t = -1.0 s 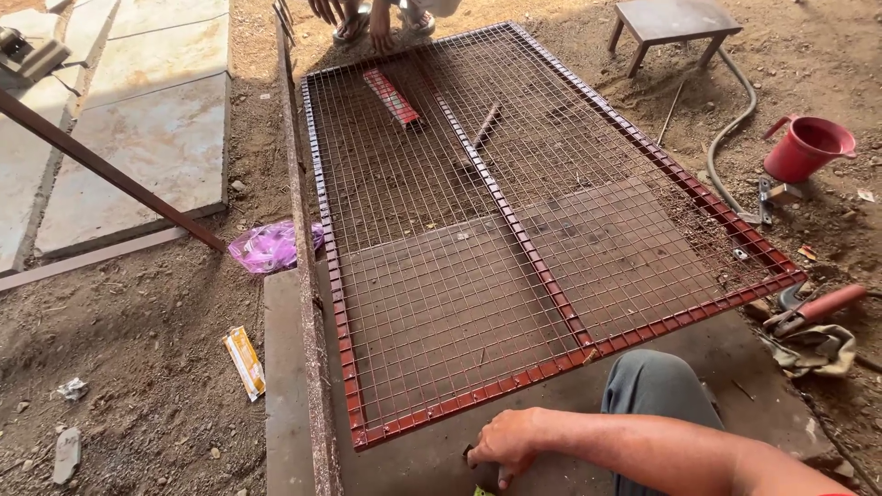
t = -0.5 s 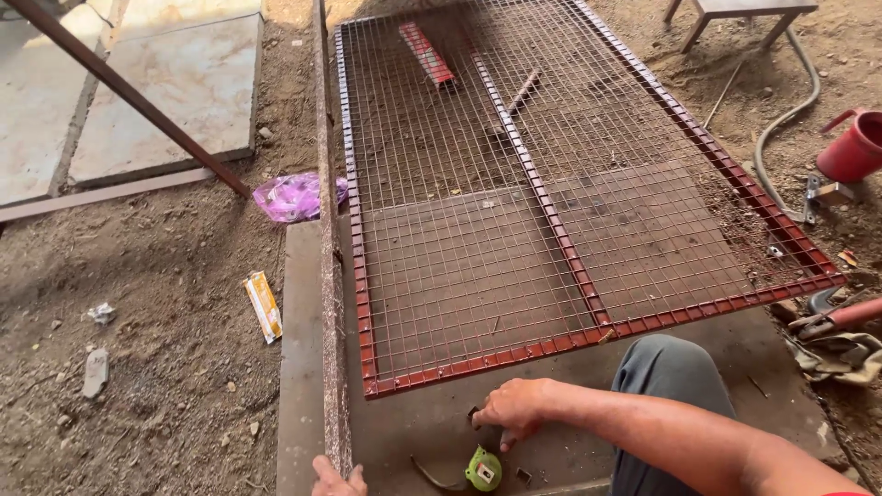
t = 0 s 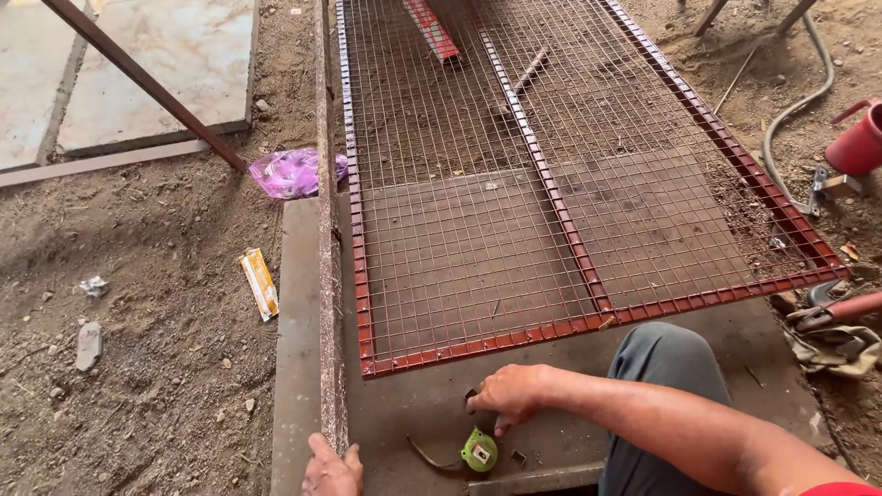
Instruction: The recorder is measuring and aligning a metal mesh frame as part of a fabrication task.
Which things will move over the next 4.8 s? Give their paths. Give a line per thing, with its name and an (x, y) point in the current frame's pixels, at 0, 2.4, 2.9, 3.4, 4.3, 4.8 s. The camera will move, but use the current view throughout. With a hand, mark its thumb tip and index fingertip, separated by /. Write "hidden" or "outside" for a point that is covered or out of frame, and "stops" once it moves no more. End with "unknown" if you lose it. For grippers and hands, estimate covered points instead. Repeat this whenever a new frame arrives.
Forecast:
right hand: (503, 440)/(471, 410) (497, 449)/(492, 438) (506, 467)/(472, 438) (500, 462)/(466, 432) stops

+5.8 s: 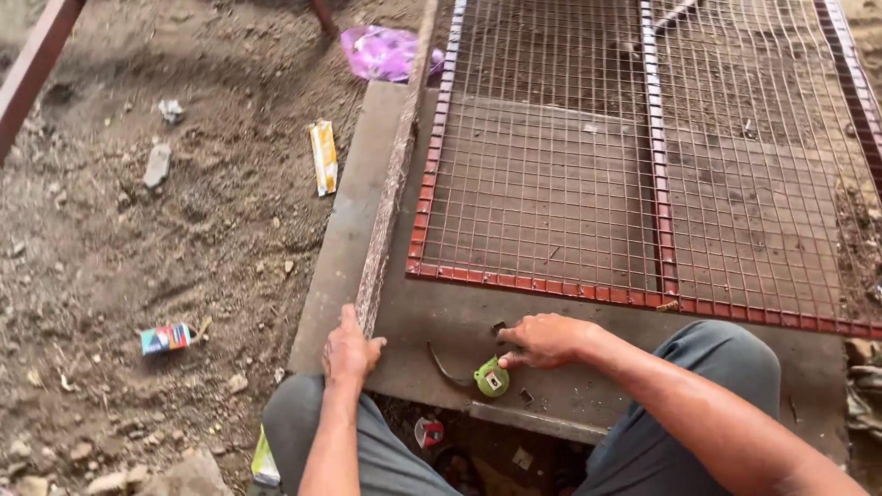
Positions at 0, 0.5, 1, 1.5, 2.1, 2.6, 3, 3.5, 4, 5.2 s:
long rusty paint-flecked metal bar: (407, 124) (402, 132) (388, 138) (404, 135) stops
left hand: (382, 338)/(351, 313) (377, 339)/(351, 314) (384, 332)/(342, 296) (388, 327)/(343, 292) (392, 328)/(347, 294) (388, 330)/(341, 296) (386, 341)/(331, 304) (381, 339)/(321, 306) (377, 340)/(321, 304) (379, 330)/(328, 295)
right hand: (501, 368)/(500, 338) (499, 366)/(501, 337) (505, 359)/(507, 330) (503, 362)/(509, 337) (509, 370)/(513, 344) (507, 376)/(512, 350) (533, 337)/(537, 318) (848, 299)/(844, 301) (810, 330)/(776, 317) (799, 325)/(766, 319)

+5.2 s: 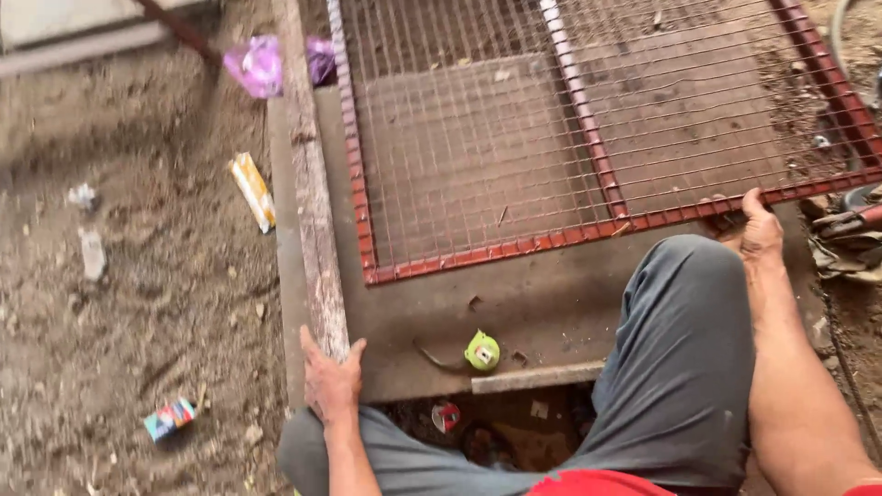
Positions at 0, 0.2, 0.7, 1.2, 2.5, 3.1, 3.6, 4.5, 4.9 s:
left hand: (363, 343)/(298, 330) (364, 340)/(300, 327) (367, 331)/(304, 316) (370, 331)/(308, 316) (367, 340)/(296, 330) (502, 289)/(461, 238) (493, 293)/(460, 233) (488, 293)/(455, 224) (490, 294)/(457, 224)
right hand: (757, 183)/(726, 187) (762, 179)/(734, 181) (772, 169)/(737, 172) (777, 170)/(743, 175) (766, 178)/(735, 179) (811, 203)/(755, 180) (812, 190)/(744, 188) (799, 177)/(749, 167) (803, 177)/(750, 165)

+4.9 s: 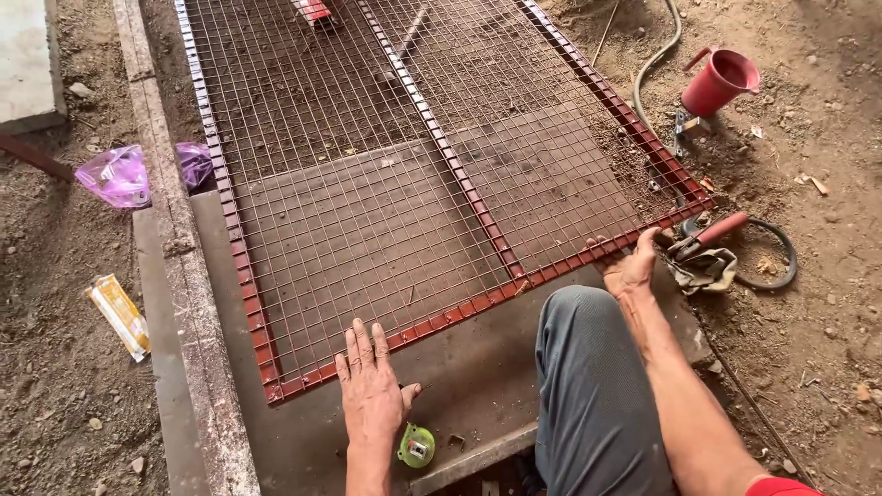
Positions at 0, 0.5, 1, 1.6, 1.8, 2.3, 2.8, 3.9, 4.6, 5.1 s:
red metal frame with wire mesh: (438, 138) (438, 144) (434, 119) (410, 110) (349, 118) (256, 149) (217, 109) (266, 97) (365, 130) (327, 109)
left hand: (421, 389)/(373, 323) (414, 391)/(369, 324) (392, 389)/(335, 315) (373, 372)/(294, 301) (340, 352)/(271, 291) (224, 94)/outside outside (200, 72)/(162, 36) (92, 147)/outside (52, 89)/outside
right hand: (659, 225)/(619, 219) (659, 227)/(616, 216) (720, 201)/(674, 174) unknown

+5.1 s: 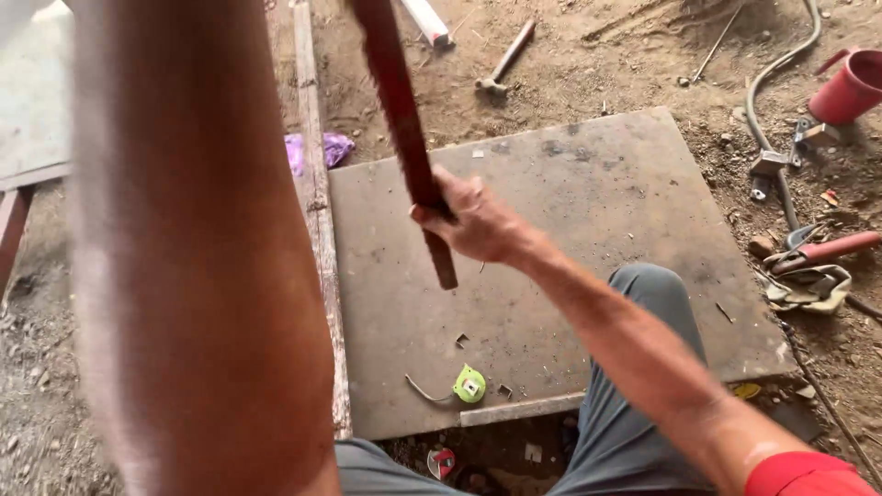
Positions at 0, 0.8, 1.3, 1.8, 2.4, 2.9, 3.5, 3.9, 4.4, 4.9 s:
red metal frame with wire mesh: (393, 90) (457, 57) (481, 111) (444, 137) (466, 116) (472, 106) (477, 122) (482, 122) (472, 121) (457, 124)
left hand: (189, 79)/(53, 53) (315, 100)/(171, 78) (413, 188)/(284, 203) (387, 266)/(329, 269) (440, 267)/(406, 270) (456, 287)/(444, 287) (457, 272)/(449, 281) (460, 275)/(460, 282) (458, 268)/(466, 284) (470, 267)/(495, 277)
right hand: (414, 214)/(419, 193) (569, 245)/(582, 219) (616, 258)/(626, 232) (637, 248)/(638, 223) (672, 208)/(654, 191) (688, 212)/(671, 192) (681, 202)/(671, 179) (693, 204)/(678, 181) (645, 216)/(633, 181) (541, 415)/(494, 397)

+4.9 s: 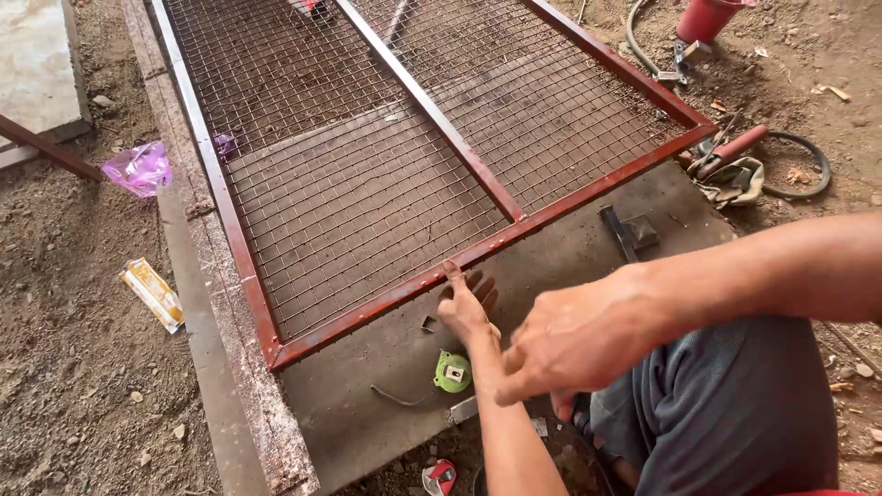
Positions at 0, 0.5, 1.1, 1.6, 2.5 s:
left hand: (443, 262)/(468, 273) (468, 259)/(490, 278) (490, 242)/(485, 247) unknown
right hand: (554, 387)/(499, 379) (549, 371)/(506, 351) (570, 211)/(545, 180) (592, 234)/(588, 195) (575, 297)/(557, 285)

